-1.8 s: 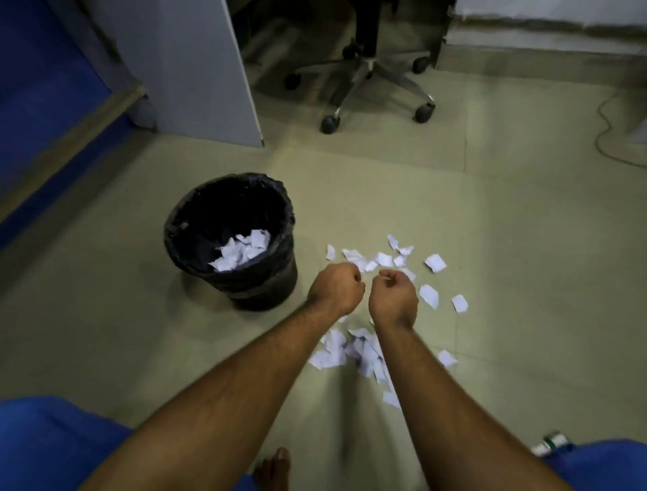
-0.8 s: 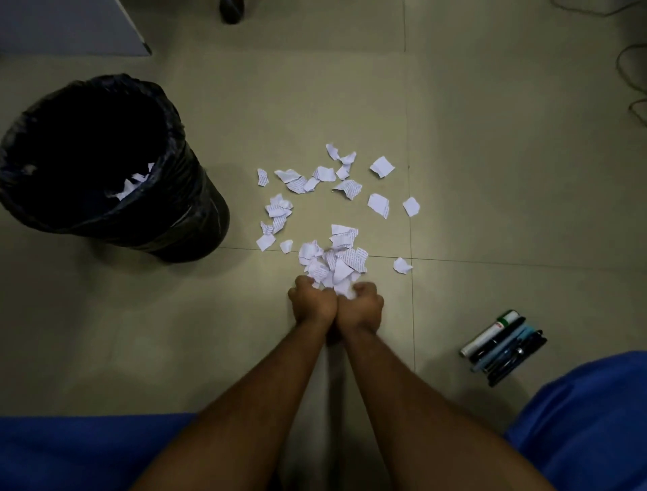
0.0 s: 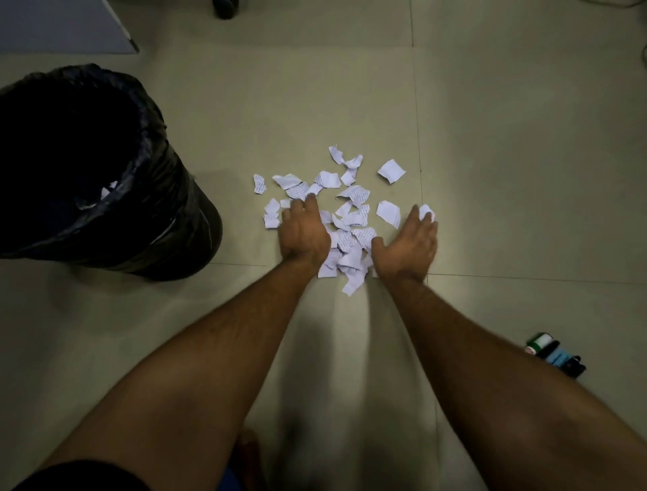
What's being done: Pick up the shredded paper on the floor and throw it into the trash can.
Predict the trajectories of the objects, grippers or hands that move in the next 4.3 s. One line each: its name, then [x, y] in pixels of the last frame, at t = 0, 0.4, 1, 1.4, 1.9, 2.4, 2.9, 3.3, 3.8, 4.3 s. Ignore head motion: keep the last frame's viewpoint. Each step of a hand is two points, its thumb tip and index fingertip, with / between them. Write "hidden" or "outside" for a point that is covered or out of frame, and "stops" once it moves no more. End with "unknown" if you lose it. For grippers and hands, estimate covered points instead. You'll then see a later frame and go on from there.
shredded white paper: [346, 235] [347, 235] [345, 245] [336, 249] [338, 244] [162, 84] [77, 196] [77, 196] [77, 196] [331, 252]
left hand: [310, 227]/[309, 194] [322, 190]/[318, 164] [337, 264]/[332, 214] [323, 268]/[327, 256] [310, 248]/[316, 251] [141, 107]/[147, 122] [25, 142]/[12, 122] [194, 105]/[206, 104] [298, 279]/[287, 257] [307, 283]/[286, 267]
right hand: [379, 239]/[419, 211] [366, 195]/[399, 163] [345, 269]/[353, 221] [345, 276]/[339, 256] [358, 250]/[355, 258] [170, 103]/[176, 116] [47, 118]/[55, 86] [221, 110]/[211, 83] [349, 280]/[384, 264] [353, 287]/[373, 259]

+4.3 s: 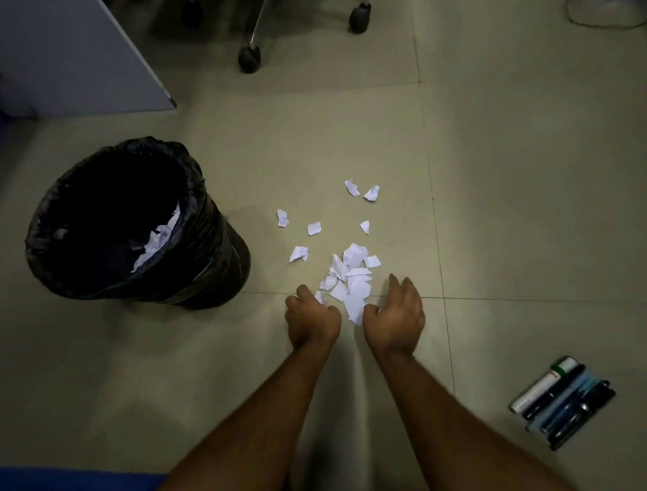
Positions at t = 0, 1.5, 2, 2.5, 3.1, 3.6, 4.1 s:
shredded white paper: [349, 281] [355, 254] [355, 253] [356, 280] [364, 293] [337, 276] [332, 279]
left hand: [328, 309]/[309, 294] [351, 205]/[351, 192] [373, 232]/[373, 213] [355, 306]/[343, 257] [349, 307]/[355, 288] [330, 290]/[328, 281] [317, 261]/[320, 280]
right hand: [372, 311]/[390, 284] [383, 264]/[394, 244] [384, 266]/[394, 242] [366, 299]/[375, 257] [372, 306]/[377, 264] [343, 283]/[344, 267] [344, 265]/[340, 269]

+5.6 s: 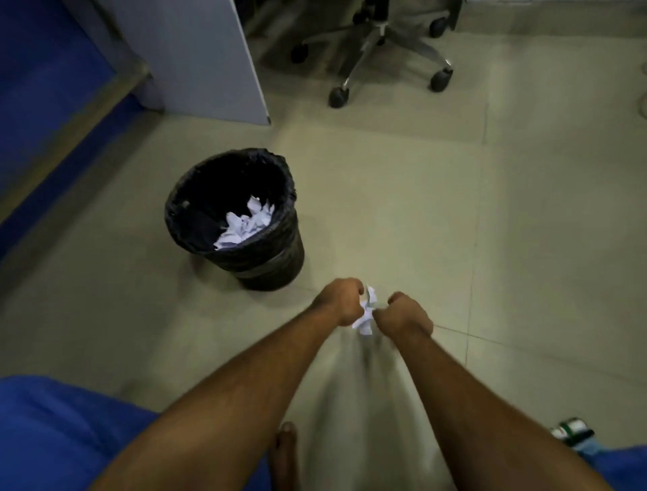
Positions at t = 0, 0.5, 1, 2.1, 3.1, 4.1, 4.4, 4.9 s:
shredded white paper: [366, 312] [379, 315] [373, 325] [372, 351] [394, 362] [381, 369] [361, 304] [250, 199]
left hand: [361, 307]/[359, 293] [378, 328]/[377, 307] [361, 332]/[373, 304] [359, 346]/[357, 345] [376, 395]/[371, 394] [383, 379]/[375, 382] [359, 307]/[362, 312] [229, 189]/[221, 181]
right hand: [374, 307]/[389, 306] [392, 340]/[399, 320] [367, 344]/[381, 326] [389, 353]/[385, 353] [398, 358]/[400, 368] [386, 360]/[388, 368] [366, 309]/[365, 307] [237, 187]/[241, 183]

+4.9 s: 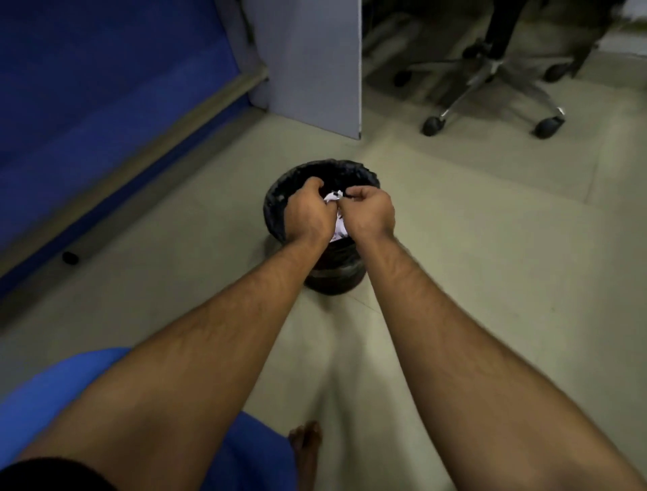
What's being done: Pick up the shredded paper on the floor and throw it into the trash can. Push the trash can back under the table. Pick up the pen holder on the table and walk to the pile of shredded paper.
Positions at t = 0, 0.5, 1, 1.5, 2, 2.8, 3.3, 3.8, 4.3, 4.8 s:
black trash can: [323, 225] [327, 223] [322, 216] [245, 208] [240, 193] stops
shredded white paper: [335, 208] [322, 230] stops
left hand: [331, 197]/[325, 188] [300, 237]/[281, 236] [289, 217]/[275, 216] [209, 216]/[209, 214] [184, 155]/[193, 150] unknown
right hand: [339, 197]/[342, 194] [350, 233]/[372, 219] [339, 217]/[363, 204] [250, 197]/[264, 184] [216, 150]/[218, 151] unknown

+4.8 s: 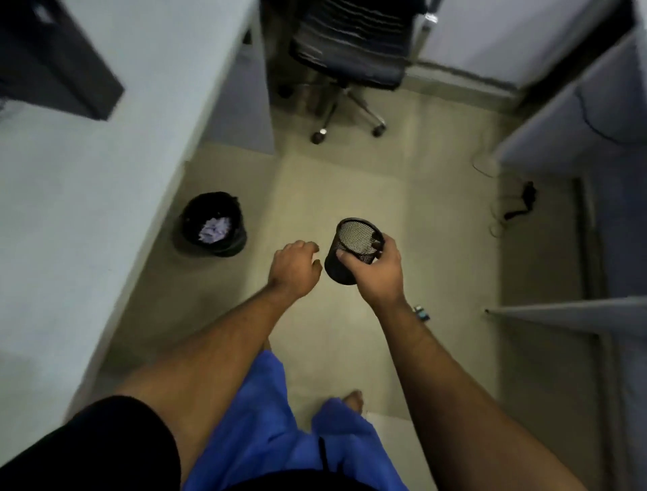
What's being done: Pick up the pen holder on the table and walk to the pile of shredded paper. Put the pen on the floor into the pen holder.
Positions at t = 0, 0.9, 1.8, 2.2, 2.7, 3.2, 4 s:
black mesh pen holder: [354, 251] [443, 320] [437, 318] [442, 325] [443, 330] [436, 334] [443, 336]
white marker with green cap: hidden [430, 309] [420, 304] [447, 298] [441, 321] [437, 323] [448, 331]
black pen: hidden hidden [424, 320] [424, 320] [424, 320] [417, 318] [439, 320]
left hand: [317, 261]/[316, 248] [419, 305]/[419, 307] [418, 308]/[414, 305] [447, 299]/[449, 291] [443, 316]/[445, 315] [417, 317]/[413, 314] [437, 319]/[440, 321]
right hand: [338, 251]/[369, 234] [437, 313]/[453, 318] [434, 312]/[450, 317] [436, 322]/[456, 323] [436, 326]/[453, 329] [429, 330]/[447, 333] [436, 330]/[454, 335]

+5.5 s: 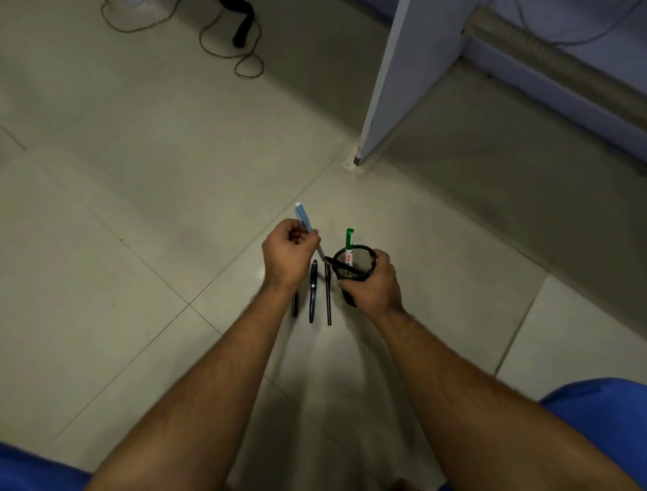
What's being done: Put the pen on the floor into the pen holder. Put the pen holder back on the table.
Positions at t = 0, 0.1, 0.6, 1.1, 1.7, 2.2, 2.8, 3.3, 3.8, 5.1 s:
white marker with green cap: [349, 250] [349, 250] [352, 247] [352, 245] [354, 237] [350, 248] [351, 235] [354, 245] hidden hidden
light blue pen: [309, 230] [321, 234] [362, 251] [360, 250] [365, 248] [360, 255] [362, 251] [363, 252] [353, 241] hidden
black pen with teal cap: [295, 304] [295, 304] [292, 277] [302, 232] [352, 252] [346, 262] [345, 248] [343, 256] [351, 254] hidden
black pen with silver trim: [312, 291] [312, 291] [312, 291] [312, 291] [312, 291] [309, 267] [357, 249] [367, 253] [361, 251] hidden
slim black pen: [329, 294] [329, 294] [329, 294] [329, 294] [329, 294] [329, 294] [329, 294] [327, 275] [339, 220] hidden
left hand: [315, 233]/[310, 234] [322, 233]/[318, 234] [297, 267]/[284, 265] [305, 237]/[302, 234] [324, 249]/[324, 241] [314, 275]/[311, 279] [340, 249]/[340, 245] [326, 285]/[319, 285] [344, 230]/[343, 227] unknown

